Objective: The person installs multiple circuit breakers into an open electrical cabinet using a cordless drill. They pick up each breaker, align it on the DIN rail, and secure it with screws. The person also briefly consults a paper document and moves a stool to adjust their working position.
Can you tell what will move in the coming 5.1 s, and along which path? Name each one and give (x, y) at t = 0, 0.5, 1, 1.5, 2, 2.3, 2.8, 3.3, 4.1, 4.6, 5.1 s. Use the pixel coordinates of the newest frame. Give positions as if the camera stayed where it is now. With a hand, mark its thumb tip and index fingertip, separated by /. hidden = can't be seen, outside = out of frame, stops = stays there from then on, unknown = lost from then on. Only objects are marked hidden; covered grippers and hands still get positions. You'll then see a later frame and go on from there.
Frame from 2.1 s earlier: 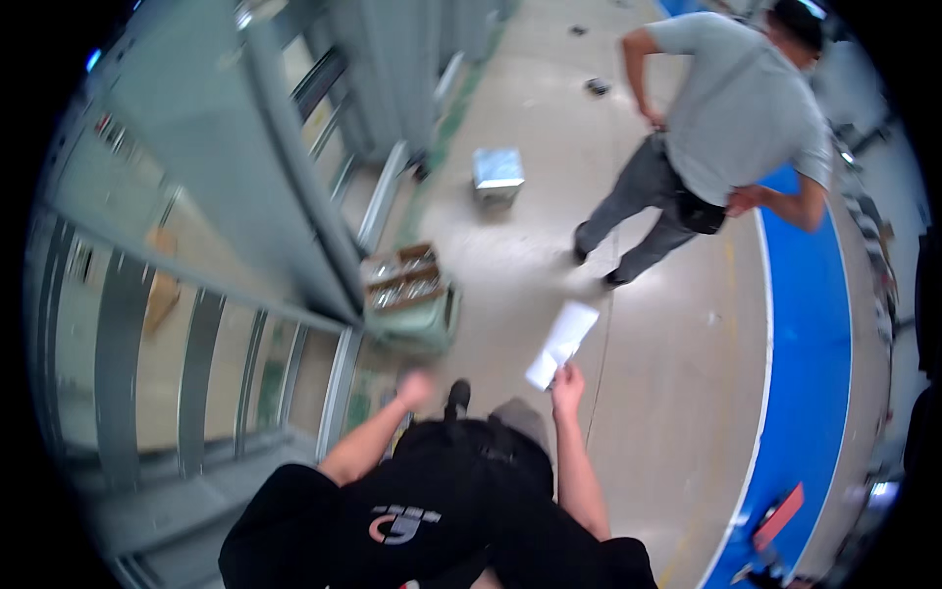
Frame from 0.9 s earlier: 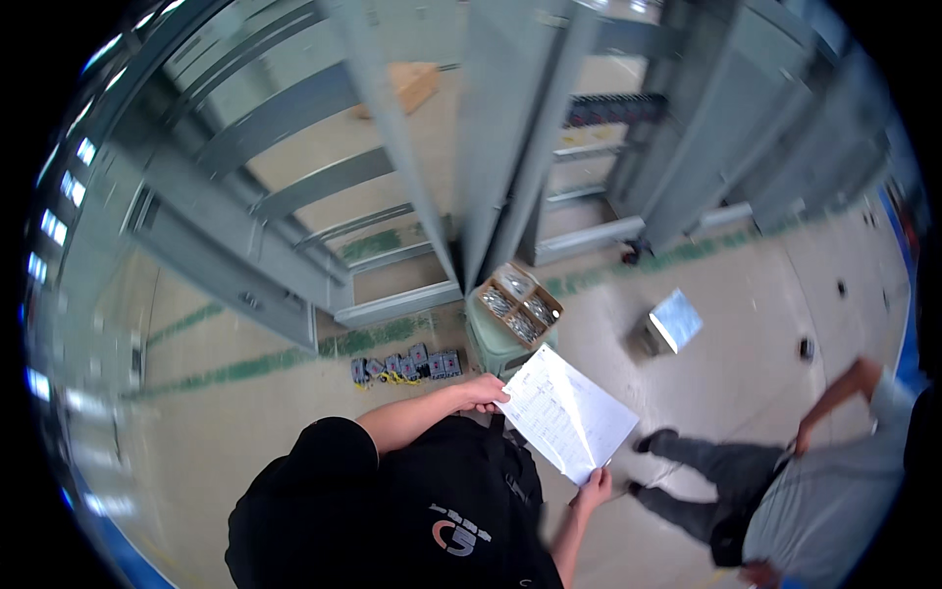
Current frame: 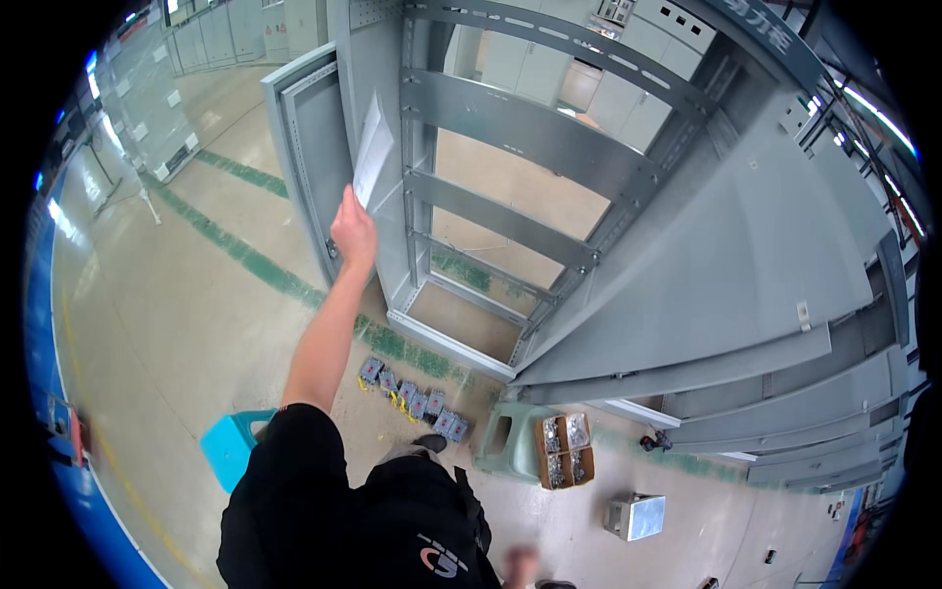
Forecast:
white paper document: (371, 150) (398, 175) stops
blue cordless drill: (653, 442) (653, 442) (653, 442) (653, 442) (653, 442) (653, 442) (653, 442) (653, 442) (687, 504) (669, 581) outside
square metal stool: (636, 517) (636, 517) (636, 517) (636, 517) (636, 517) (636, 517) (636, 517) (636, 517) (636, 517) (613, 518) (638, 506)
left hand: (356, 199)/(350, 186) (434, 237)/(417, 227) (446, 453)/(447, 454) (515, 484)/(507, 483) (590, 519)/(585, 517) (623, 505)/(617, 503) (661, 497)/(656, 497) (646, 451)/(643, 445) (693, 496)/(688, 494) (633, 490)/(626, 497) (660, 525)/(644, 529)
right hand: (515, 550)/(516, 550) (497, 552)/(500, 552) (473, 565)/(471, 564) outside outside outside (662, 565)/(658, 563) (644, 544)/(640, 543) (677, 514)/(684, 506) outside outside

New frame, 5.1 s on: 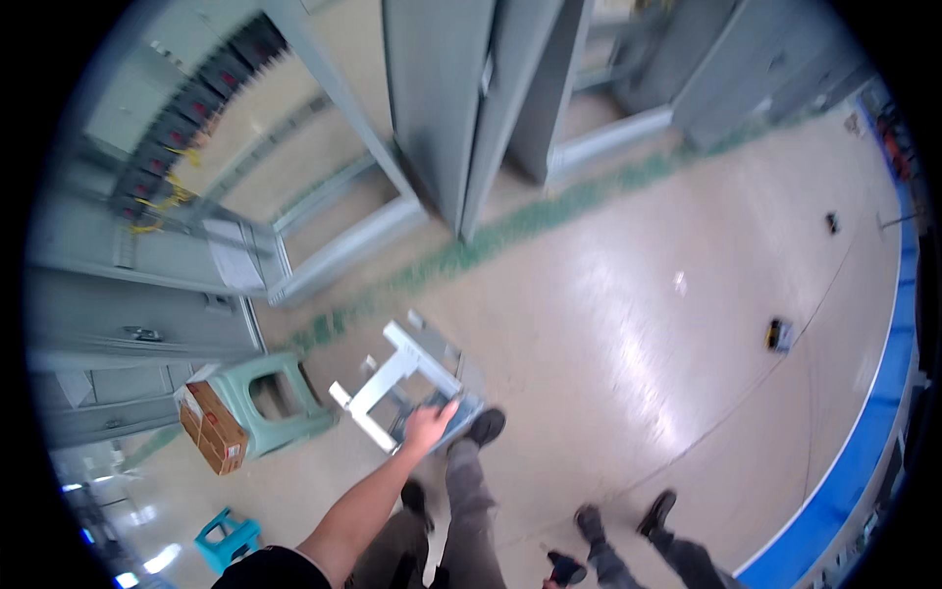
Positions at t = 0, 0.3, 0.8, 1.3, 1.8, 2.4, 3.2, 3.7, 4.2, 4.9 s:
blue cordless drill: (564, 568) (558, 549) (548, 520) (424, 523) (283, 535) (188, 459) (217, 451) (203, 393) (190, 419) (178, 452)
square metal stool: (409, 387) (333, 471) outside outside outside (175, 495) (247, 496) (257, 471) (193, 478) hidden
left hand: (456, 404)/(442, 421) (373, 508)/(371, 514) outside outside outside (170, 509)/(177, 517) (239, 487)/(239, 496) (253, 478)/(257, 478) (182, 458)/(178, 443) (161, 470)/(163, 461)
right hand: (544, 578)/(544, 580) (507, 540)/(516, 540) (517, 549)/(530, 542) (398, 562)/(406, 554) (260, 559)/(261, 545) (173, 475)/(169, 459) (203, 456)/(204, 454) (181, 419)/(184, 414) (174, 451)/(172, 433) (171, 474)/(170, 468)

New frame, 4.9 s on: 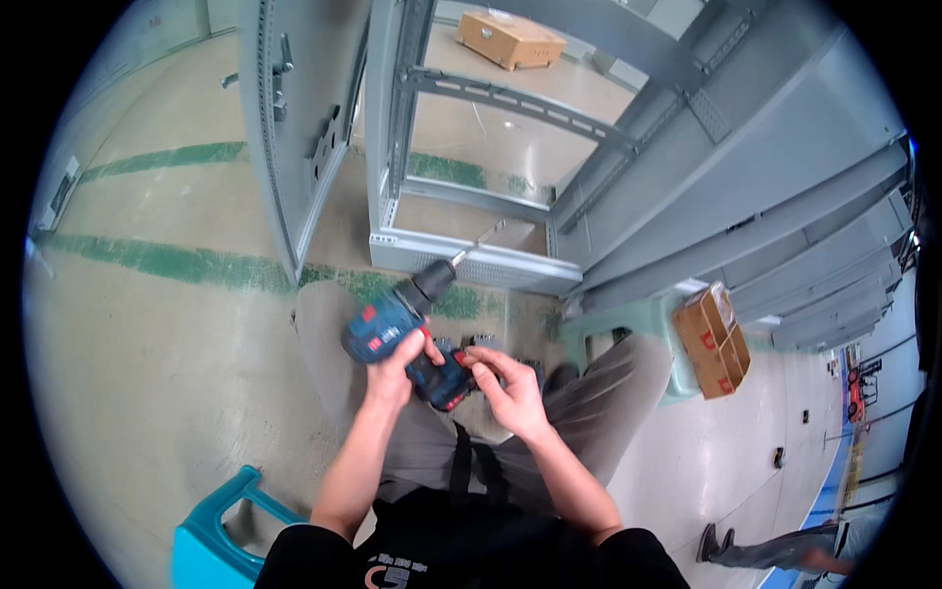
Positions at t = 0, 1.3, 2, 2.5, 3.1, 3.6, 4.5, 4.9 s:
blue cordless drill: (400, 327) (371, 204) (324, 232) (308, 226) (347, 226) (349, 226) (353, 227) (357, 229)
gray breaker with yellow wires: (405, 347) (405, 347) (399, 333) (414, 317) (433, 265) stops
gray breaker with yellow wires: (438, 353) (438, 353) (438, 353) (438, 353) (439, 354) (457, 275) stops
gray breaker with yellow wires: (464, 364) (464, 364) (464, 364) (464, 364) (464, 364) (464, 364) (463, 359) (469, 323)
left hand: (418, 334)/(425, 318) (394, 206)/(391, 205) (346, 230)/(344, 230) (329, 229)/(322, 232) (367, 224)/(362, 227) unknown
right hand: (478, 366)/(472, 351) (457, 414)/(460, 419) (418, 364)/(410, 359) (402, 358)/(400, 352) (446, 380)/(433, 396) (439, 345)/(433, 351) (466, 380)/(460, 393) (466, 350)/(457, 360)

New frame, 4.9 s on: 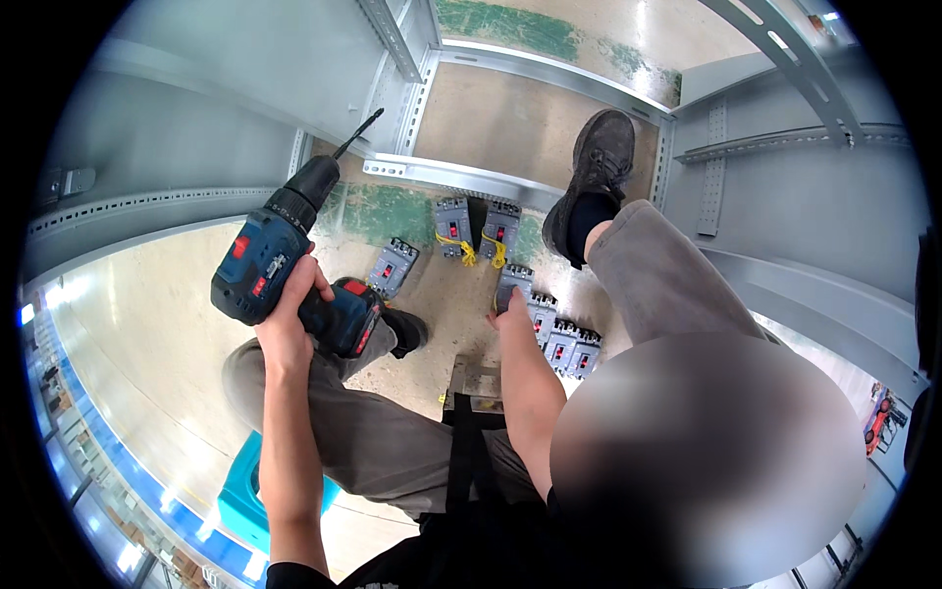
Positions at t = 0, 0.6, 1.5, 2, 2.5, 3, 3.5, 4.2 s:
blue cordless drill: (277, 265) (293, 243) (311, 246) (309, 256) (303, 256) (326, 244) (309, 251) (340, 236)
gray breaker with yellow wires: (514, 287) (522, 287) (543, 259) (541, 228) stops
gray breaker with black fins: (540, 320) (540, 320) (540, 320) (549, 321) (560, 293) (565, 269) (550, 262) (550, 262)
pair of gray breakers: (573, 349) (573, 349) (573, 349) (573, 349) (573, 349) (573, 349) (572, 349) (587, 298)
left hand: (309, 260)/(310, 245) (323, 253)/(323, 240) (343, 246)/(340, 236) (341, 257)/(339, 247) (339, 254)/(336, 244) (347, 262)/(345, 252) (343, 250)/(338, 242) (377, 243)/(372, 230)
right hand: (517, 286)/(504, 293) (506, 294)/(500, 298) (526, 276)/(520, 289) (531, 324)/(537, 351) (549, 285)/(575, 284) (553, 265)/(555, 265) (562, 354)/(581, 360) (595, 284)/(606, 296)

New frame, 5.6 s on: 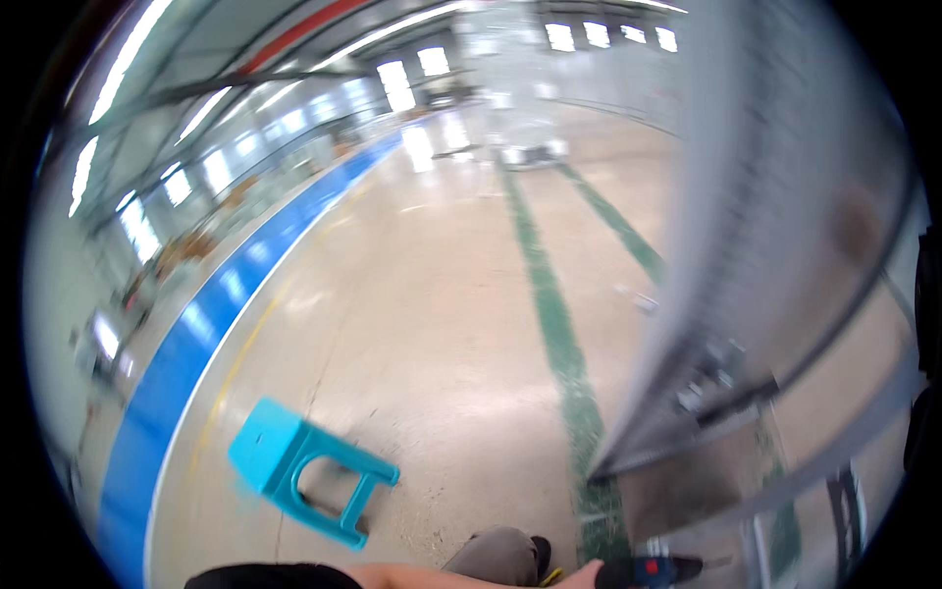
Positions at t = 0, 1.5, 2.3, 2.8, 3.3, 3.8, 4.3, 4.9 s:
blue cordless drill: (648, 570) outside outside outside (808, 532) hidden hidden hidden
left hand: outside/(637, 585) outside unknown
right hand: (580, 516)/(601, 526) outside unknown

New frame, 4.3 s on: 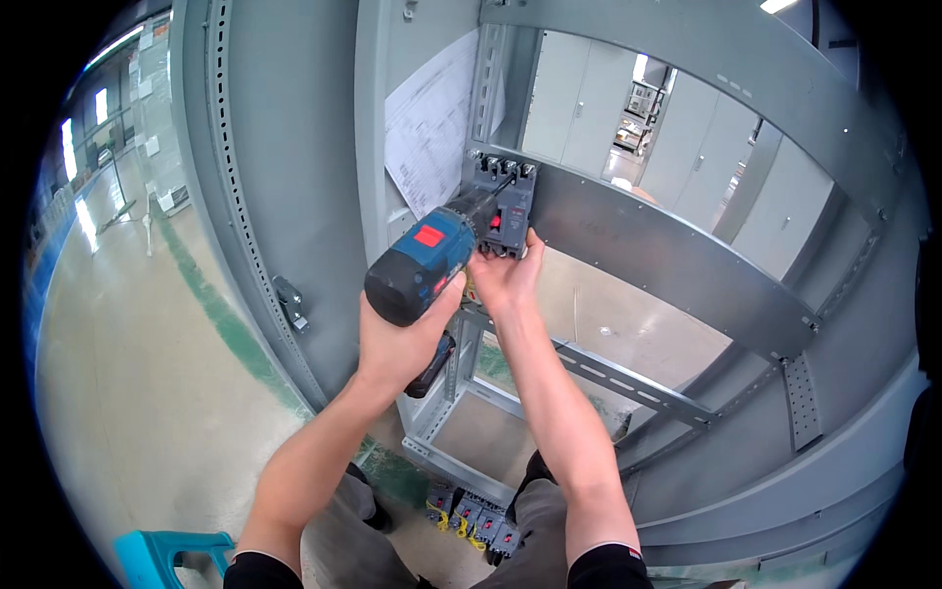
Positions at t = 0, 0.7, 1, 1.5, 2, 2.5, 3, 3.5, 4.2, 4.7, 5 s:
blue cordless drill: (425, 265) (394, 253) (397, 285) (402, 249) (398, 248) (386, 269) (357, 239) (345, 243) (341, 241) (360, 241) (377, 228)
gray breaker with yellow wires: (500, 205) (492, 203) (489, 209) (500, 199) (500, 202) (491, 202) (477, 189) (477, 191) (477, 189) (472, 191) (482, 194)
left hand: (461, 284)/(454, 271) (431, 267)/(420, 272) (430, 296)/(421, 293) (439, 267)/(428, 262) (434, 262)/(424, 264) (421, 282)/(414, 283) (375, 243)/(378, 251) (354, 244)/(359, 251) (353, 241)/(355, 250) (381, 253)/(371, 256) (410, 249)/(398, 256)
right hand: (532, 227)/(499, 213) (521, 223)/(490, 213) (520, 226)/(493, 217) (530, 221)/(502, 209) (529, 220)/(501, 211) (527, 224)/(497, 213) (503, 213)/(479, 208) (499, 214)/(475, 209) (499, 210)/(478, 206) (499, 213)/(476, 213) (512, 217)/(486, 208)

